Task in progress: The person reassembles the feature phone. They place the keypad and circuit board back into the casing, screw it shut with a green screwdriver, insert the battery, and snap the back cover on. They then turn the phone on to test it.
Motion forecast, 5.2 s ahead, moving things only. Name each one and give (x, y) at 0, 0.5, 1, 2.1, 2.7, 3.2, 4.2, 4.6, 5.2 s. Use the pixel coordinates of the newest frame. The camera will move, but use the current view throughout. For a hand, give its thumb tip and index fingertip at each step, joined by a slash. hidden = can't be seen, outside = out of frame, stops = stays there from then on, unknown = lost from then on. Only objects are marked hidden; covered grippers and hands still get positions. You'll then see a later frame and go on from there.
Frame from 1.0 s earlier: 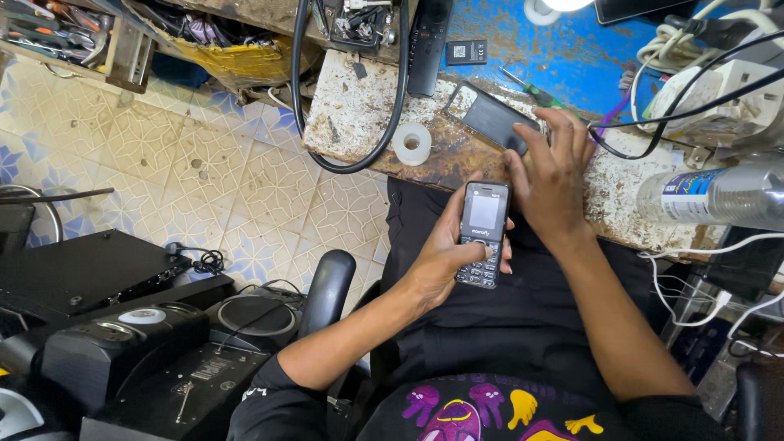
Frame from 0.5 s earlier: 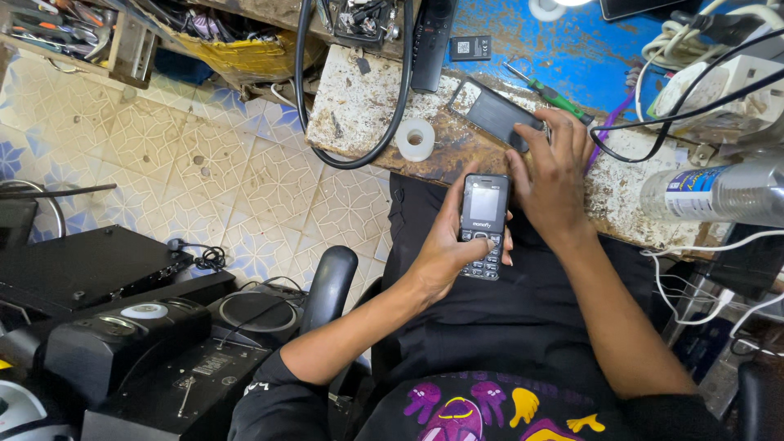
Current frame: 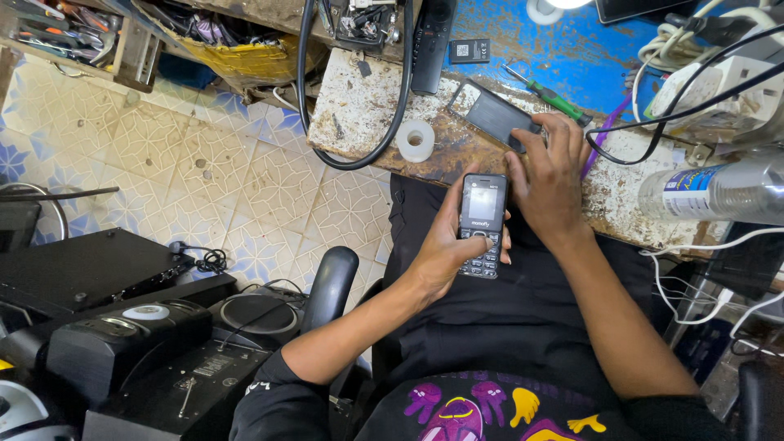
black feature phone with keypad: (481, 225) (482, 225) (482, 225) (483, 227) (481, 224) (456, 199) (456, 204) (454, 196) (467, 201)
left hand: (494, 254)/(483, 173) (494, 253)/(484, 173) (493, 254)/(484, 174) (494, 257)/(487, 176) (493, 253)/(482, 175) (454, 195)/(455, 166) (453, 196)/(458, 176) (454, 195)/(455, 169) (467, 200)/(469, 176)
right hand: (511, 160)/(518, 142) (512, 159)/(517, 145) (512, 159)/(519, 145) (512, 160)/(517, 145) (514, 158)/(517, 144) (495, 204)/(485, 194) (483, 213)/(482, 206) (478, 217)/(460, 215) (478, 224)/(453, 216)

